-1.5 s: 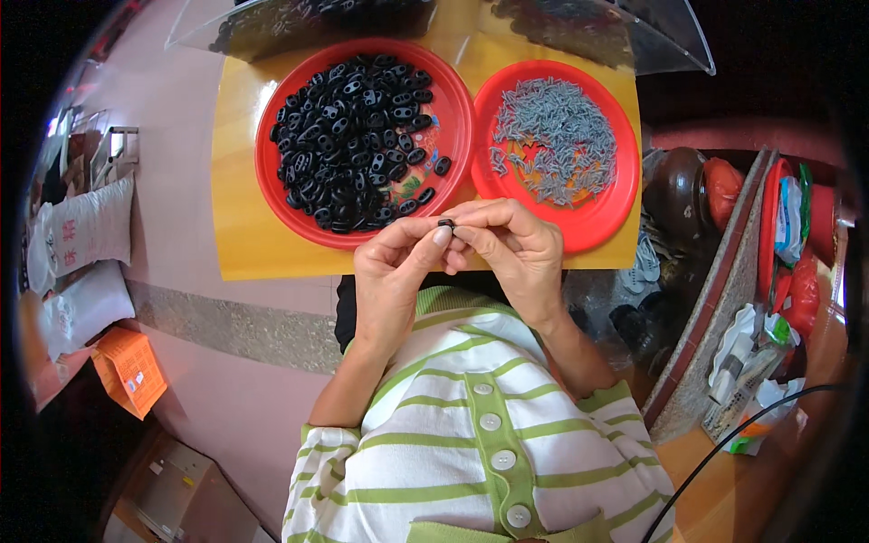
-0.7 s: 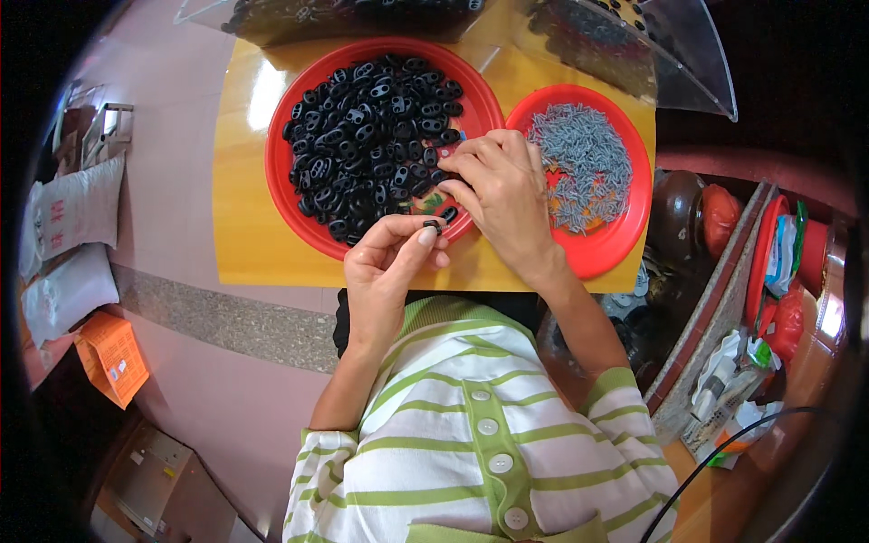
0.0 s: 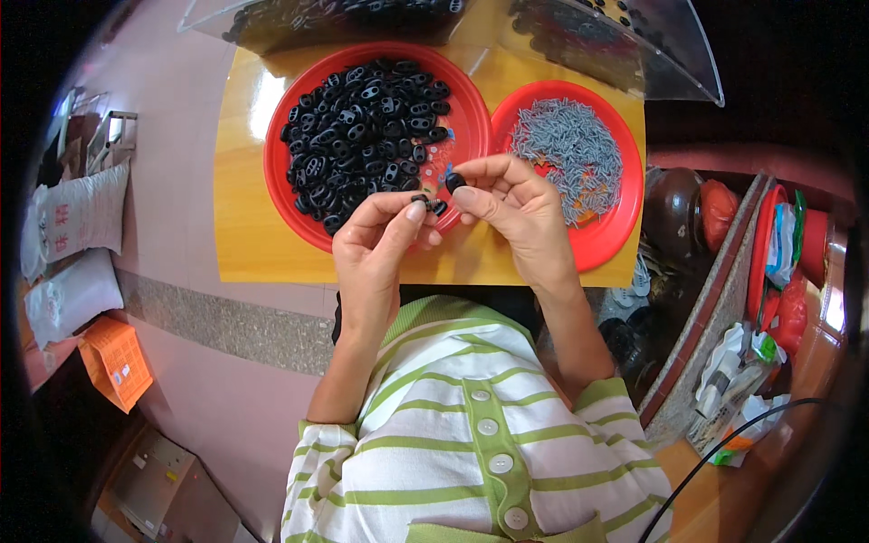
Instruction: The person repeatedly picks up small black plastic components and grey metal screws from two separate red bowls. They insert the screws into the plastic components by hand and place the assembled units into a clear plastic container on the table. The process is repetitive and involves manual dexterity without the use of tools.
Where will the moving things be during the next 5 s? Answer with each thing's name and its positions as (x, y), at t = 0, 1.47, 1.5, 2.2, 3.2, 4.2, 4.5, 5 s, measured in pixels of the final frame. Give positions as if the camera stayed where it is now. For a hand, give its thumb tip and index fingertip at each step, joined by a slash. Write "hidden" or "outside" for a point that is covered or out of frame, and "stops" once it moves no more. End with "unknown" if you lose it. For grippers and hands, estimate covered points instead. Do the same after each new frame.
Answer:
small black plastic insert: (421, 201) (436, 201) (432, 197) (443, 205) (446, 217) (456, 199) (460, 202) (469, 207)
black oval plastic shell: (455, 182) (452, 206) (447, 204) (462, 205) (469, 202) (470, 199) (474, 203) (478, 215)
left hand: (414, 208)/(422, 200) (429, 208)/(440, 204) (422, 204)/(434, 201) (435, 206)/(440, 212) (442, 221)/(445, 216) (445, 201)/(453, 205) (448, 205)/(455, 211) (457, 216)/(458, 225)
right hand: (465, 193)/(462, 177) (459, 219)/(462, 198) (453, 221)/(459, 194) (479, 214)/(469, 193) (481, 211)/(475, 189) (472, 225)/(481, 184) (474, 226)/(488, 184) (482, 235)/(487, 196)

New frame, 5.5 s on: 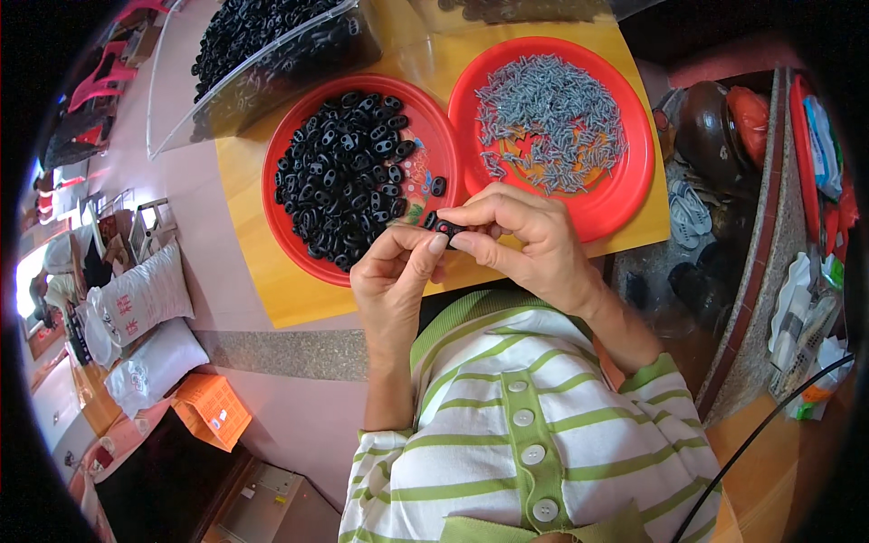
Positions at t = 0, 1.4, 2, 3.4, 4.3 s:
small black plastic insert: (433, 223) (450, 247) (459, 251) (456, 228) (460, 259)
black oval plastic shell: (448, 229) (459, 250) (466, 253) (464, 229) (469, 261)
left hand: (436, 240)/(437, 246) (448, 260)/(428, 228) (463, 267)/(450, 232) (452, 239)/(443, 212) (469, 277)/(450, 254)
right hand: (460, 248)/(453, 219) (476, 258)/(465, 231) (481, 251)/(476, 242) (472, 253)/(472, 218) (477, 278)/(477, 246)

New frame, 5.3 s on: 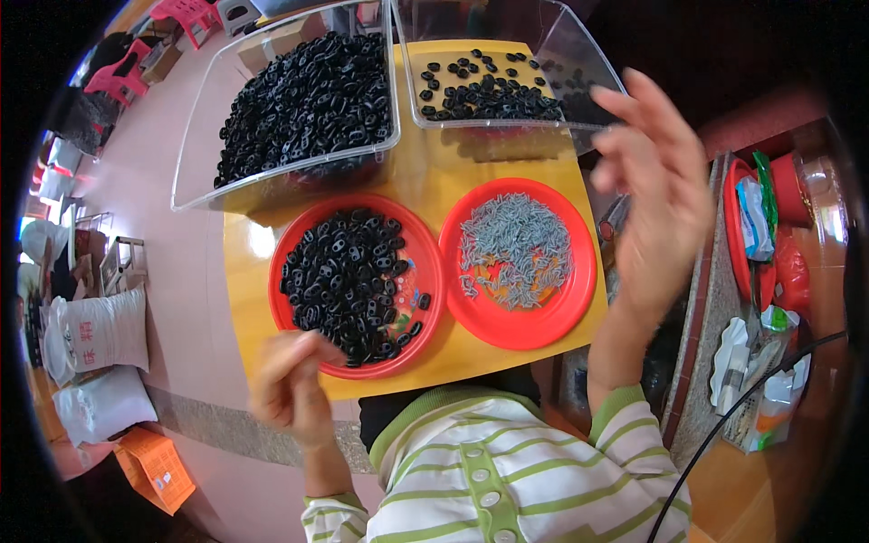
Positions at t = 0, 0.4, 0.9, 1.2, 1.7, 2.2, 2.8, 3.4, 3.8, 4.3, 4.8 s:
right hand: (628, 136)/(638, 85) (765, 517)/(790, 489) (744, 536)/(761, 494) unknown

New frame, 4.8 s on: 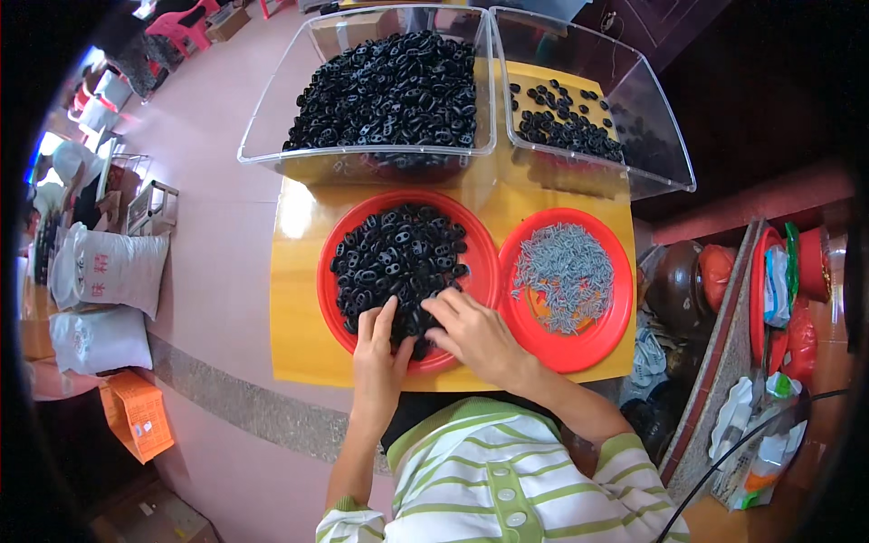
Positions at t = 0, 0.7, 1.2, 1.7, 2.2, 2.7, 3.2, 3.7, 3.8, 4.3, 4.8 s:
small black plastic insert: hidden hidden (439, 314) (439, 315) (458, 315) (459, 335) (465, 334) hidden hidden hidden hidden
left hand: (412, 342)/(394, 297) (413, 336)/(410, 323) (431, 324)/(431, 308) (433, 322)/(432, 313) (441, 327)/(444, 315) (452, 347)/(451, 335) (457, 343)/(458, 338) (477, 337)/(478, 338) (466, 330)/(470, 332) (491, 376)/(496, 361) (510, 351)/(507, 328)
right hand: (433, 338)/(432, 307) (470, 310)/(465, 297) (460, 318)/(456, 313) (450, 320)/(448, 314) (467, 320)/(465, 315) (474, 334)/(469, 333) (477, 339)/(474, 334) (489, 323)/(486, 324) (496, 315)/(492, 314) (549, 337)/(552, 328) (551, 365)/(555, 352)

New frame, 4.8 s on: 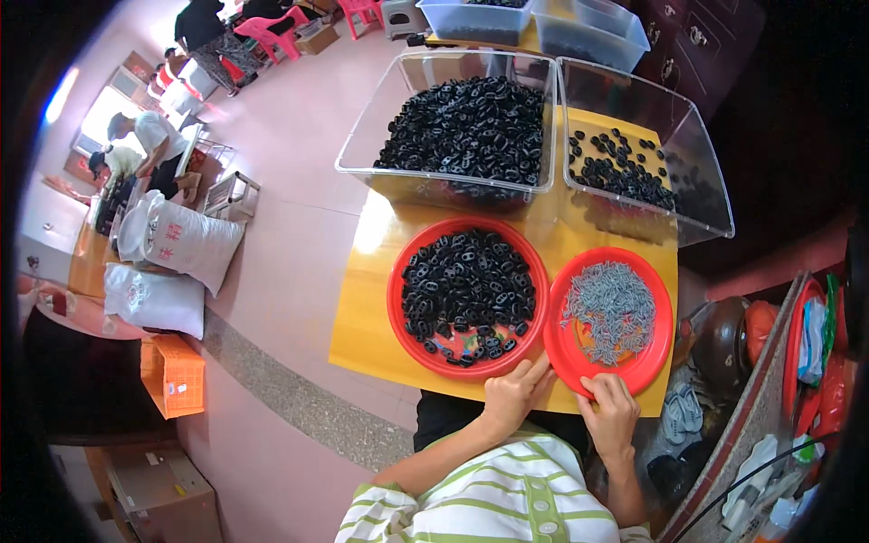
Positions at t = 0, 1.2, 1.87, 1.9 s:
left hand: (550, 376)/(550, 354) (525, 389)/(530, 378) (542, 399)/(548, 388) (543, 400)/(548, 388)
right hand: (585, 395)/(590, 382) (562, 399)/(568, 382) (557, 398)/(556, 393) (557, 397)/(556, 392)

